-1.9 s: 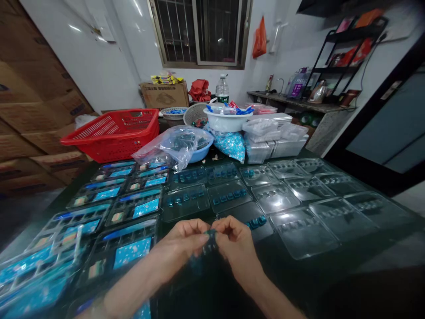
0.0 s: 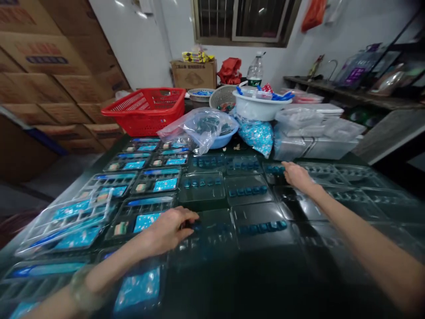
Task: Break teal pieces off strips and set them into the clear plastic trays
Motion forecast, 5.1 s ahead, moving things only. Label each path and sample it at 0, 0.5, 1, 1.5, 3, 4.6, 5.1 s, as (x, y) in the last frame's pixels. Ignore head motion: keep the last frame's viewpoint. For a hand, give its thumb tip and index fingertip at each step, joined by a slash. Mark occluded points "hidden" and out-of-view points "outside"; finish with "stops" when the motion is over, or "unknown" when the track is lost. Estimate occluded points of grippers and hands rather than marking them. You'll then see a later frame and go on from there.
small teal plastic piece: (193, 225) (211, 222) (231, 218) (233, 223) (285, 180) (289, 169) (289, 169)
left hand: (194, 228)/(203, 219) (210, 225)/(211, 225) (232, 227)/(233, 226) (239, 223)/(236, 231) (281, 173)/(279, 174) unknown

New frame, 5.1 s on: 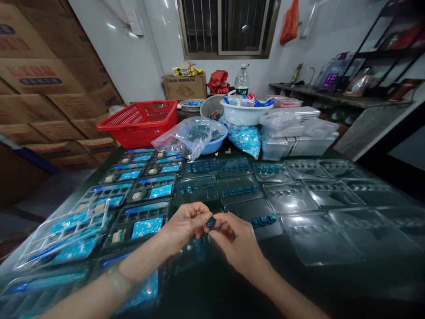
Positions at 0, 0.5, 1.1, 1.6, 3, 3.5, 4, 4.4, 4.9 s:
small teal plastic piece: (211, 222) (221, 220) (224, 228) (231, 223) (283, 163) (281, 167) stops
small teal plastic piece: hidden hidden hidden hidden hidden hidden hidden (244, 217) (279, 190)
left hand: (214, 212)/(212, 220) (221, 222)/(221, 217) (222, 233)/(228, 231) (229, 224)/(233, 224) unknown
right hand: (215, 232)/(211, 224) (223, 229)/(221, 222) (232, 231)/(221, 228) (238, 230)/(232, 224) (284, 162)/(281, 162) (284, 167)/(284, 166) (254, 207)/(246, 201) (248, 226)/(240, 217) (284, 191)/(279, 187)

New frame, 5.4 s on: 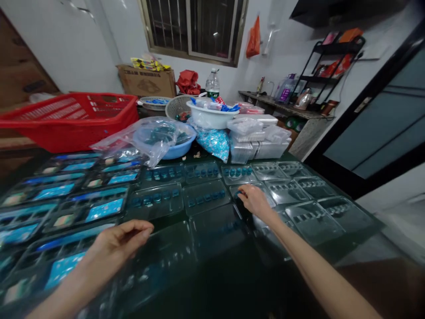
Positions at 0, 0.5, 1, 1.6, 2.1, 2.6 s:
strip of teal plastic pieces: hidden (154, 271) (147, 273) (158, 247) (152, 250) (128, 238)
left hand: (156, 233)/(156, 229) (151, 279)/(167, 259) (153, 257)/(153, 261) (157, 251)/(163, 237) (146, 249)/(155, 233) (114, 242)/(125, 227)
right hand: (241, 193)/(238, 190) (237, 193)/(237, 197) (225, 206)/(223, 191) (167, 252)/(160, 255) (162, 247)/(156, 240) (144, 254)/(144, 235)

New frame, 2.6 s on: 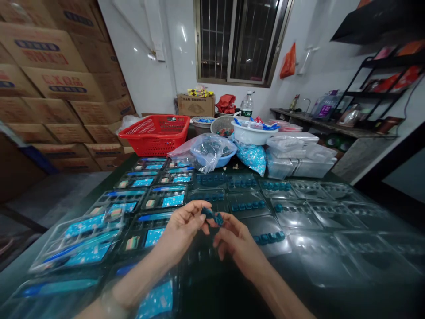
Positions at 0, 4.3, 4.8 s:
strip of teal plastic pieces: (211, 215) (205, 197) (222, 212)
left hand: (207, 214)/(211, 207) (211, 187)/(214, 192) (225, 202)/(226, 199)
right hand: (221, 229)/(217, 217) (214, 234)/(217, 221) (242, 239)/(245, 236)

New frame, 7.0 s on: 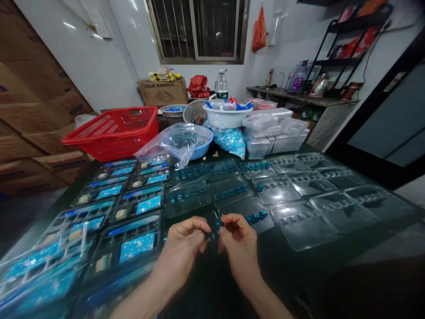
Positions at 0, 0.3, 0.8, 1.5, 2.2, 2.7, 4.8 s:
strip of teal plastic pieces: (209, 236) (192, 239) (222, 224) (215, 218) (219, 217) (226, 232) (271, 183)
small teal plastic piece: (218, 223) (235, 213) (224, 224) (272, 179) (265, 185) stops
left hand: (208, 236)/(210, 232) (193, 241)/(198, 235) (228, 231)/(226, 236) (223, 222)/(222, 211) (218, 214)/(221, 213) (229, 239)/(229, 231) unknown
right hand: (220, 227)/(222, 221) (241, 215)/(240, 208) (232, 227)/(226, 224) (275, 180)/(272, 177) (268, 184)/(264, 176) (234, 238)/(227, 234) (275, 183)/(273, 184)

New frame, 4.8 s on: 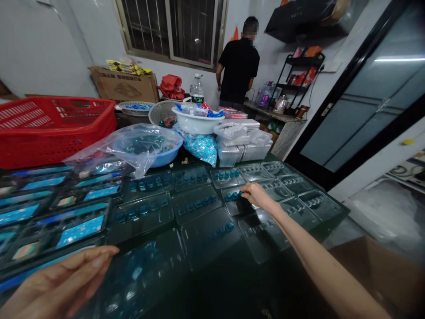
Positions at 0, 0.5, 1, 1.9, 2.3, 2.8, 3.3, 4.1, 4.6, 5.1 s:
clear plastic tray: (240, 199) (240, 199) (240, 199) (240, 199) (242, 187) (242, 191) (242, 200) (239, 208) stops
strip of teal plastic pieces: (239, 194) (239, 194) (238, 194) hidden hidden hidden hidden (238, 203) stops
strip of teal plastic pieces: hidden hidden hidden hidden hidden hidden (147, 261) (155, 247) (150, 256) (144, 268)
right hand: (243, 194)/(241, 195) (244, 196)/(241, 196) (239, 191)/(240, 190) (243, 195)/(240, 196) (249, 187)/(241, 183) (242, 194)/(240, 194) (244, 196)/(241, 188) (167, 251)/(161, 238) (161, 247)/(159, 246) (155, 258)/(153, 257)

